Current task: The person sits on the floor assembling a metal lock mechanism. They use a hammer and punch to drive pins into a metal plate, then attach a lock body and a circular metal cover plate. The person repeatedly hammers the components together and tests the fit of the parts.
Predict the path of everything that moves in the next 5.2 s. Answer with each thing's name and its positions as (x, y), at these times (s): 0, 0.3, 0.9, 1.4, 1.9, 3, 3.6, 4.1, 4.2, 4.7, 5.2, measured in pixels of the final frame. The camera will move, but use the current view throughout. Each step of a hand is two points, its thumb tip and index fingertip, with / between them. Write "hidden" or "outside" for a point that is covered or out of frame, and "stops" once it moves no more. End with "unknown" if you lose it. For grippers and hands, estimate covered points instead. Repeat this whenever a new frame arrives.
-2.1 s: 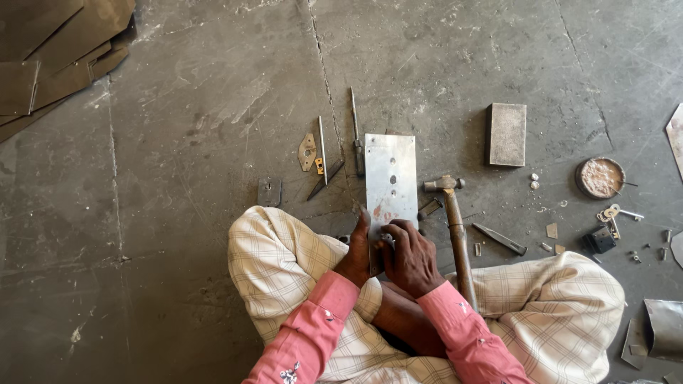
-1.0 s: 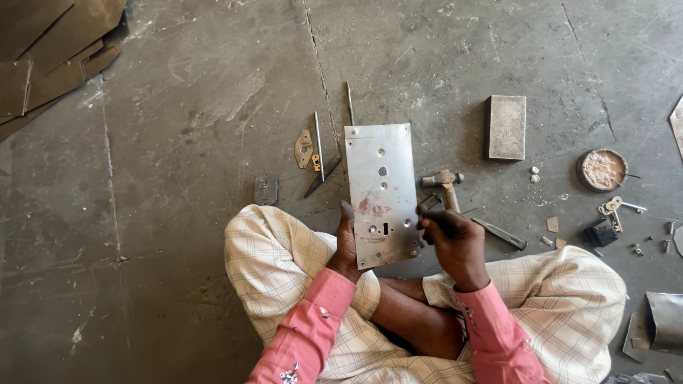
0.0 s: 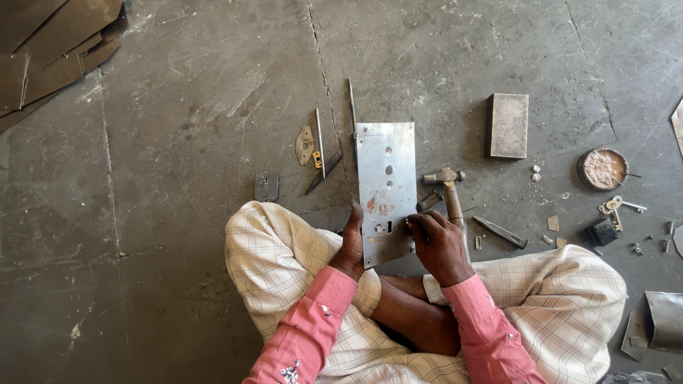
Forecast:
rectangular metal plate with holes: (386, 193) (386, 193) (390, 193) (389, 193) (390, 194) (256, 214) (284, 209) stops
dark-handled screwdriver: (353, 119) (353, 119) (353, 119) (353, 119) (353, 119) (322, 163) (336, 355) (351, 347) (349, 345) (350, 336) (364, 325)
left hand: (349, 203)/(398, 198) (349, 204)/(399, 200) (353, 207)/(406, 206) (351, 204)/(400, 202) (351, 206)/(400, 204) (251, 236)/(239, 224) (282, 265)/(252, 228) (277, 262)/(249, 228) (274, 261)/(249, 228) (268, 257)/(254, 231) (271, 263)/(258, 234)
right hand: (411, 222)/(410, 217) (409, 219)/(415, 220) (407, 217)/(410, 213) (408, 221)/(408, 208) (404, 223)/(409, 211) (346, 177)/(353, 173) (406, 301)/(400, 290) (404, 312)/(397, 304) (402, 314)/(395, 306) (396, 311)/(392, 296) (402, 297)/(406, 279)

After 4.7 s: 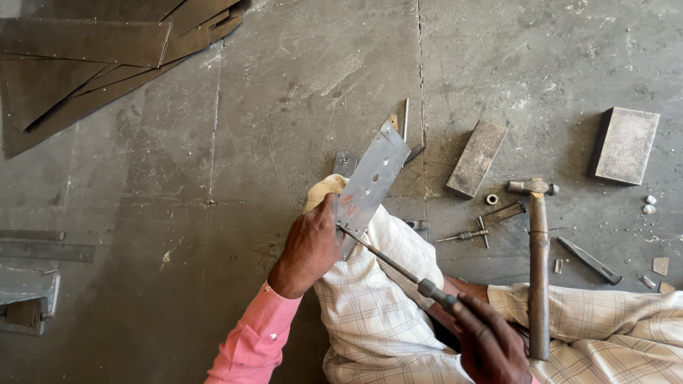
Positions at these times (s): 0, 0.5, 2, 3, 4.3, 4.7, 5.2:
rectangular metal plate with holes: (369, 187) (367, 190) (376, 230) (374, 229) (363, 201) stops
dark-handled screwdriver: (417, 282) (425, 281) hidden hidden (444, 277) (435, 280) (435, 278)
left hand: (344, 230)/(336, 203) (345, 235)/(339, 205) (358, 237)/(360, 232) (367, 227)/(356, 233) (333, 227)/(347, 218) (338, 230)/(350, 216) (338, 231)/(349, 217)
right hand: (460, 316)/(459, 300) (470, 304)/(478, 287) (391, 219)/(389, 220) (388, 220)/(385, 220) (462, 309)/(453, 284) (452, 315)/(445, 285) (452, 310)/(444, 281)

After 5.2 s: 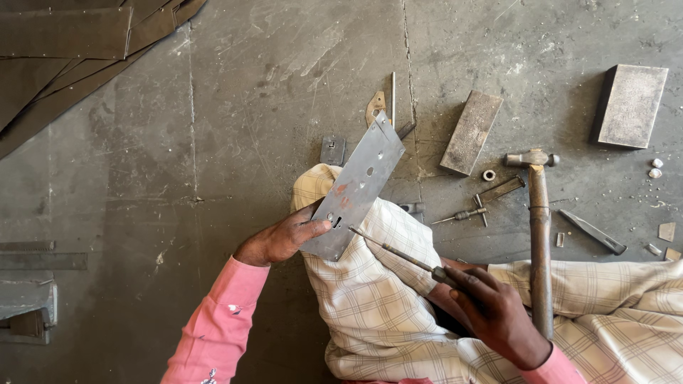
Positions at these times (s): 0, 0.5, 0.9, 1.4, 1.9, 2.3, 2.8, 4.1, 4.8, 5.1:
rectangular metal plate with holes: (355, 189) (357, 191) (360, 190) (357, 197) (355, 192) (358, 195) (359, 192) (381, 152) (462, 131) (474, 136)
dark-handled screwdriver: (430, 269) (436, 261) (436, 265) (432, 267) (432, 270) (435, 269) (436, 268) (513, 258) (481, 238) (481, 238)
small dark square cover plate: (333, 149) (333, 149) (333, 149) (333, 149) (333, 149) (333, 149) (333, 149) (333, 149) (333, 149) (360, 121)
left hand: (328, 223)/(341, 205) (331, 225)/(346, 203) (337, 231)/(353, 202) (337, 229)/(351, 200) (335, 225)/(349, 197) (340, 229)/(356, 199) (341, 227)/(358, 194) (359, 198)/(364, 193) (496, 169)/(477, 159) (363, 122)/(359, 123)
right hand: (453, 296)/(444, 266) (461, 282)/(458, 256) (473, 279)/(481, 263) (476, 274)/(480, 266) (453, 303)/(451, 277) (466, 303)/(445, 271) (462, 292)/(454, 272) (517, 283)/(520, 264) outside outside

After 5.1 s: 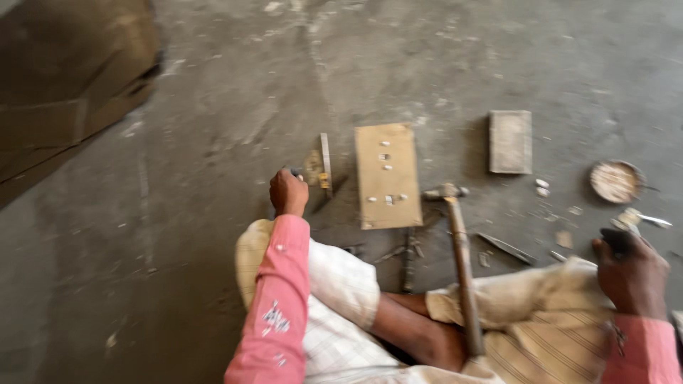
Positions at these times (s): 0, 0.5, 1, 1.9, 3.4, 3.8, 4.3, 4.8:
small dark square cover plate: (295, 174) (348, 205) (409, 241) (358, 191) (407, 204) (407, 204) (393, 197) (388, 196)
dark metal lock body: (616, 241) (558, 248) (382, 264) (370, 198) (406, 206) (406, 206) (395, 198) (390, 197)
left hand: (300, 174)/(297, 175) (312, 186)/(301, 183) (413, 231)/(431, 245) (363, 204)/(369, 186) (418, 161)/(376, 112) (393, 158)/(369, 132) (398, 217)/(397, 188) (400, 215)/(398, 186)
right hand: (595, 242)/(603, 240) (551, 250)/(557, 241) (401, 285)/(397, 256) (402, 223)/(398, 197) outside outside outside (428, 206)/(431, 196)

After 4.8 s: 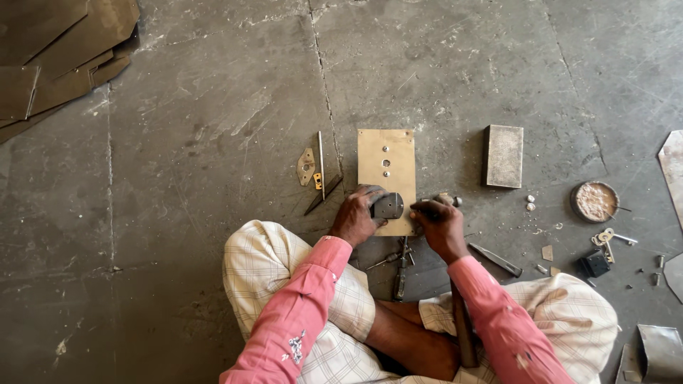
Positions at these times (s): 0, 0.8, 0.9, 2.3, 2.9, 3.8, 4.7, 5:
ball-peen hammer: (460, 304) (460, 304) (460, 304) (449, 268) (449, 260) (457, 273) (454, 288) (454, 288)
right hand: (412, 215)/(415, 206) (403, 211)/(405, 203) (402, 211)/(405, 206) (437, 260)/(453, 226) (437, 253)/(453, 221) (459, 240)/(466, 226) (405, 205)/(411, 202) (406, 204)/(412, 202)

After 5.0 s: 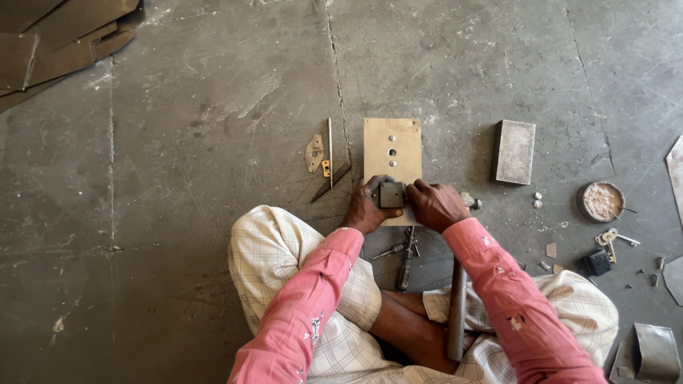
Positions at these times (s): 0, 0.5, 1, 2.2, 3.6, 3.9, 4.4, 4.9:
rectangular metal plate with holes: (393, 171) (391, 168) (395, 171) (405, 159) (400, 161) (401, 165) (400, 167) (427, 192)
small dark square cover plate: (392, 194) (390, 192) (394, 194) hidden hidden hidden hidden (425, 216)
dark metal lock body: (393, 195) (391, 193) (395, 195) hidden (377, 182) (379, 186) (378, 184) (425, 217)
left hand: (400, 214)/(390, 179) (400, 214)/(389, 180) (402, 215)/(391, 182) (397, 191)/(399, 178) (379, 170)/(390, 170) (384, 175)/(391, 173) (389, 197)/(383, 173) (374, 187)/(374, 176)
right hand: (409, 196)/(416, 194) (409, 199)/(414, 194) (429, 203)/(426, 198) (385, 189)/(383, 183) (380, 192)/(382, 186) (379, 195)/(381, 187) (383, 195)/(383, 190) (449, 228)/(446, 217)

